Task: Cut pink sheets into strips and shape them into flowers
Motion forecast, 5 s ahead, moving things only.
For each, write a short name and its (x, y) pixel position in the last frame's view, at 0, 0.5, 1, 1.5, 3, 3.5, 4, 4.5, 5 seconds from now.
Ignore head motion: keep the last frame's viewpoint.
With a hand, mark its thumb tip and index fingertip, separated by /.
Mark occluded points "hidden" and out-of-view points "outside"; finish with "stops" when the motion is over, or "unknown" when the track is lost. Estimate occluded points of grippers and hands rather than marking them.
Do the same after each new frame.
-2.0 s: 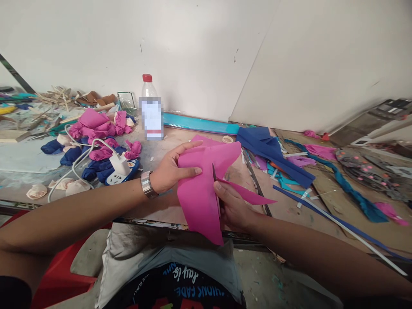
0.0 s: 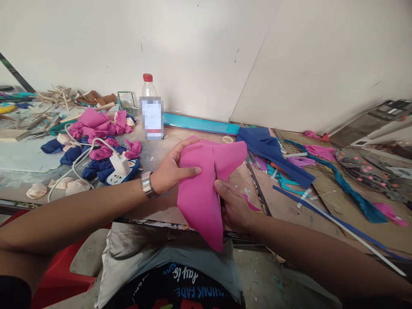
pink sheet: (206, 179) (205, 179) (206, 180) (208, 182) (197, 183) (197, 183) (197, 180) stops
pink-handled scissors: (217, 185) (217, 191) (218, 190) (219, 189) (209, 197) (209, 198) (227, 177) (245, 157) (238, 181)
left hand: (204, 171)/(200, 142) (200, 159)/(200, 143) (204, 173)/(206, 148) (205, 179)/(208, 149) (194, 159)/(203, 167) (192, 157)/(199, 161) (193, 158)/(195, 159) (195, 159)/(195, 160) (194, 151)/(195, 153)
right hand: (213, 181)/(205, 190) (213, 181)/(210, 195) (215, 180)/(207, 193) (215, 180)/(208, 195) (203, 193)/(194, 195) (202, 195)/(194, 197) unknown

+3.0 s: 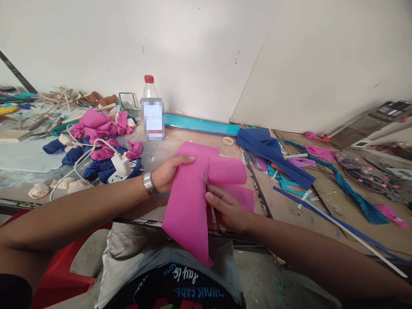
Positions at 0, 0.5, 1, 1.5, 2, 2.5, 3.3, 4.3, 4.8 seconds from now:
pink-handled scissors: (210, 197) (209, 198) (228, 177) (245, 158) (239, 181) (230, 173) (218, 203) (216, 191) (215, 191)
left hand: (195, 160)/(204, 167) (192, 157)/(200, 162) (194, 159)/(196, 160) (196, 160)/(196, 160) (195, 152)/(196, 154) (193, 152)/(198, 157) (198, 155)/(203, 154) (200, 161)/(205, 161) (200, 161)/(206, 160)

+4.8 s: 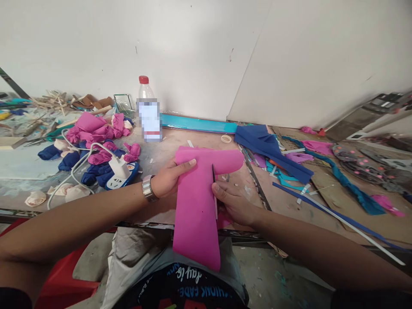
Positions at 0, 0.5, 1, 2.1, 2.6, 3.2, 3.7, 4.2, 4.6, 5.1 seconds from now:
pink sheet: (200, 187) (198, 189) (199, 191) (194, 187) (196, 182) (199, 171) stops
pink-handled scissors: (215, 191) (216, 191) (217, 190) (213, 192) (213, 199) stops
left hand: (199, 161)/(204, 160) (200, 165)/(204, 163) (203, 169)/(204, 169) (192, 153)/(204, 167) (195, 161)/(203, 163) (195, 159)/(195, 157) (197, 165)/(195, 164) stops

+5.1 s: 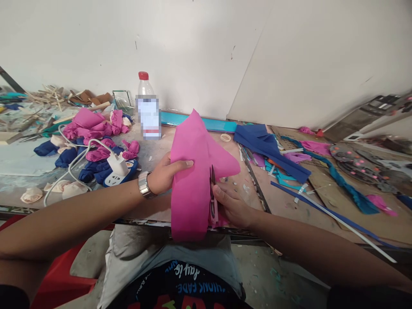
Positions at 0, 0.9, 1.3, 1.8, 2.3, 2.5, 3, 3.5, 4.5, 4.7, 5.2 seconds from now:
pink sheet: (196, 170) (199, 173) (194, 180) (198, 173) (200, 174) (201, 176) (201, 174) stops
left hand: (196, 162)/(196, 160) (198, 168)/(199, 164) (194, 157)/(203, 160) (197, 164)/(199, 159) (199, 169)/(200, 166) (199, 171)/(201, 167) (199, 168)/(199, 167) (199, 169)/(199, 167) (192, 154)/(201, 158) (196, 158)/(202, 160) (197, 161)/(201, 163)

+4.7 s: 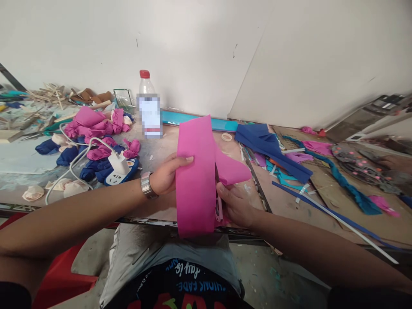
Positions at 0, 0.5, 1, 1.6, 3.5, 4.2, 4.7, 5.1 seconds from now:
pink sheet: (200, 172) (201, 171) (200, 171) (202, 174) (203, 179) (203, 182) (201, 184) (197, 186)
left hand: (197, 157)/(203, 159) (198, 160)/(202, 162) (198, 161)/(202, 162) (198, 165)/(203, 165) (202, 169)/(203, 169) (202, 170)/(203, 170) (198, 162)/(203, 164) (197, 161)/(201, 162)

